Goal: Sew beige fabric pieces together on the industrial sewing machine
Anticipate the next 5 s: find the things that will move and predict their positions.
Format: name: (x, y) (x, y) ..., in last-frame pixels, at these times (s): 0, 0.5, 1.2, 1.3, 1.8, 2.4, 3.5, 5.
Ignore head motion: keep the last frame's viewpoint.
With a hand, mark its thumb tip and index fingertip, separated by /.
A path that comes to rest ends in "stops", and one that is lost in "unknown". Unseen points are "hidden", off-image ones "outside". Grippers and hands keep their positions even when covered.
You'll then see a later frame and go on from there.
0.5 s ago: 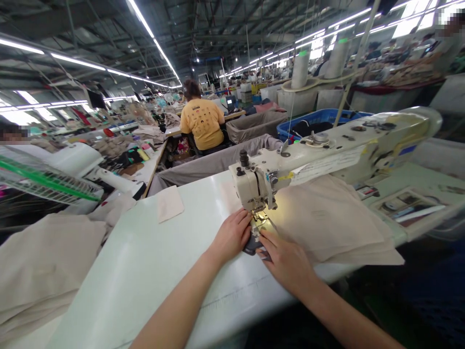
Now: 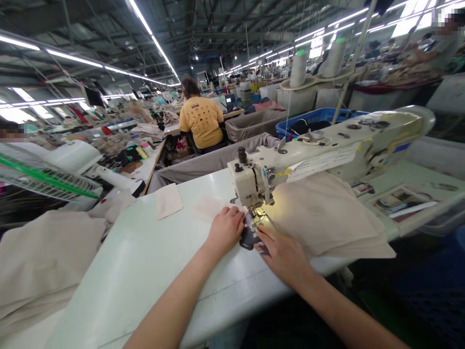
folded beige fabric piece: (217, 210) (235, 255) (234, 252) (235, 252) (231, 245) (226, 229) (222, 221) (239, 245)
left hand: (241, 221)/(245, 219) (251, 235)/(257, 227) (250, 233)/(258, 224) (250, 233)/(258, 224) (259, 247)/(265, 241) (252, 231)/(257, 229) (247, 226)/(254, 215) (231, 239)/(236, 232)
right hand: (262, 245)/(256, 237) (264, 250)/(262, 244) (265, 249)/(261, 243) (265, 249)/(261, 243) (268, 251)/(263, 239) (258, 236)/(257, 229) (262, 247)/(257, 235) (279, 252)/(262, 243)

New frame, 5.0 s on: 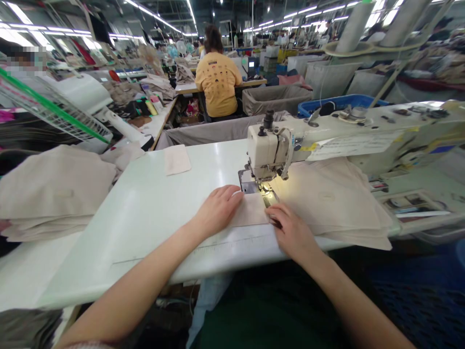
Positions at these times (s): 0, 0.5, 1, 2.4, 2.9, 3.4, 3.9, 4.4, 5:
folded beige fabric piece: (240, 210) (236, 211) (236, 211) (235, 215) (235, 215) (227, 217) (230, 208) (231, 203) (231, 203)
left hand: (233, 204)/(240, 199) (241, 205)/(246, 191) (241, 205)/(246, 192) (245, 214)/(246, 192) (245, 215)/(246, 192) (253, 220)/(262, 206) (263, 208)/(266, 199) (263, 206)/(267, 193) (263, 206)/(266, 194)
right hand: (277, 223)/(262, 213) (260, 210)/(261, 194) (261, 200)/(262, 187) (264, 224)/(259, 192) (265, 224)/(260, 193) (267, 228)/(261, 230) (268, 221)/(260, 216) stops

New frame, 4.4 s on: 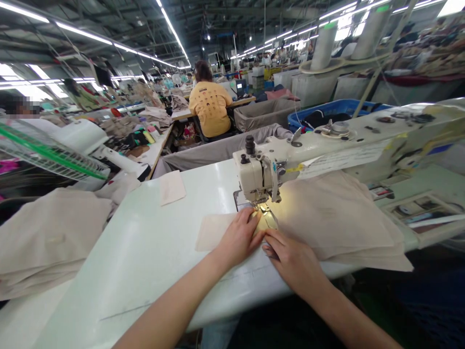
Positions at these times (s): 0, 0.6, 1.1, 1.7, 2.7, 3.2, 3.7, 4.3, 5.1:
folded beige fabric piece: (229, 232) (228, 231) (228, 229) (226, 213) (223, 206) (219, 224) (262, 258) (256, 235) (254, 228)
left hand: (263, 231)/(265, 216) (263, 231)/(265, 217) (262, 243)/(267, 235) (257, 225)/(259, 227) (255, 218)/(260, 214) (253, 224)/(256, 216) (259, 250)/(265, 240) (253, 229)/(254, 224) (254, 238)/(261, 226)
right hand: (271, 248)/(262, 241) (271, 249)/(263, 241) (271, 250)/(263, 239) (260, 234)/(257, 224) (263, 242)/(257, 228) (266, 242)/(259, 231) (279, 259)/(269, 249) (265, 240)/(261, 237) (275, 249)/(282, 260)

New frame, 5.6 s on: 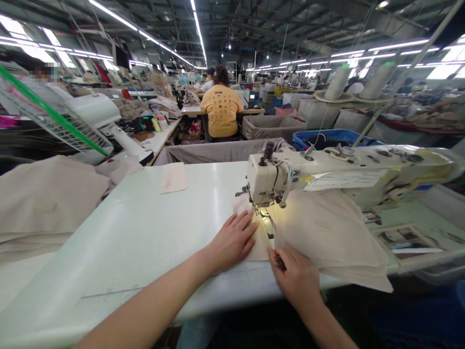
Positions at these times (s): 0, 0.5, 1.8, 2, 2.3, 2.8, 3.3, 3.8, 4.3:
folded beige fabric piece: (251, 228) (256, 262) (260, 261) (259, 257) (257, 257) (253, 231) (254, 228) stops
left hand: (253, 239)/(259, 226) (257, 281)/(263, 260) (260, 237)/(263, 223) (259, 238)/(262, 224) (259, 253)/(265, 241) (256, 230)/(257, 225) (255, 230)/(259, 223) (255, 230)/(262, 223) (255, 235)/(260, 224)
right hand: (272, 250)/(278, 264) (282, 254)/(278, 250) (278, 261)/(264, 250) (279, 260)/(265, 248) (280, 264)/(264, 250) (268, 239)/(260, 234) (274, 245)/(276, 253) (278, 246)/(284, 263) (278, 245)/(283, 262)

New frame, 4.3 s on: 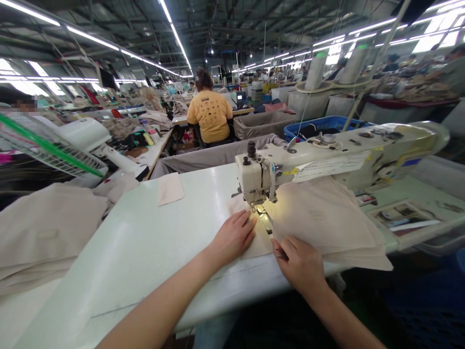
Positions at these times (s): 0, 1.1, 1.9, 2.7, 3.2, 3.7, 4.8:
beige fabric piece with stitched mark: hidden (304, 221) (310, 229) (232, 260) (234, 252) (235, 252) (239, 261)
left hand: (253, 233)/(257, 222) (232, 223)/(231, 211) (290, 241)/(304, 226) (203, 271)/(219, 265) (207, 257)/(212, 259) (209, 259)/(210, 268) (204, 267)/(213, 261)
right hand: (275, 241)/(282, 256) (302, 239)/(303, 235) (309, 266)/(308, 271) (277, 271)/(271, 273) (270, 250)/(280, 241) (266, 250)/(275, 243) (264, 261)/(264, 257)

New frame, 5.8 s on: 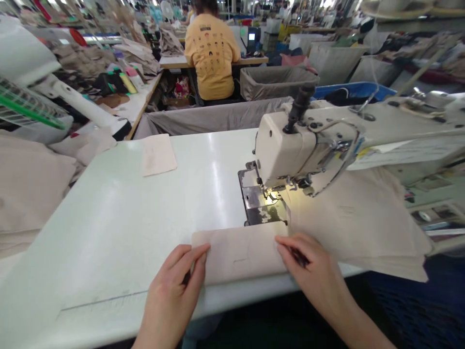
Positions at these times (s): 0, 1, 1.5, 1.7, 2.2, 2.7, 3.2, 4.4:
beige fabric piece with stitched mark: (240, 252) (240, 252) (240, 252) (241, 252) (246, 256) (246, 256) (248, 237) (253, 198)
left hand: (203, 259)/(209, 249) (205, 258)/(208, 248) (205, 257)/(209, 247) (205, 256)/(210, 248) (202, 258)/(212, 250) (202, 258)/(213, 249) (218, 226)/(218, 225) (257, 188)/(258, 179)
right hand: (281, 246)/(275, 244) (285, 249)/(277, 249) (284, 248)/(278, 248) (284, 248)/(278, 249) (282, 257)/(281, 253) (283, 257)/(281, 254) (279, 253)/(276, 248) (269, 235)/(269, 231)

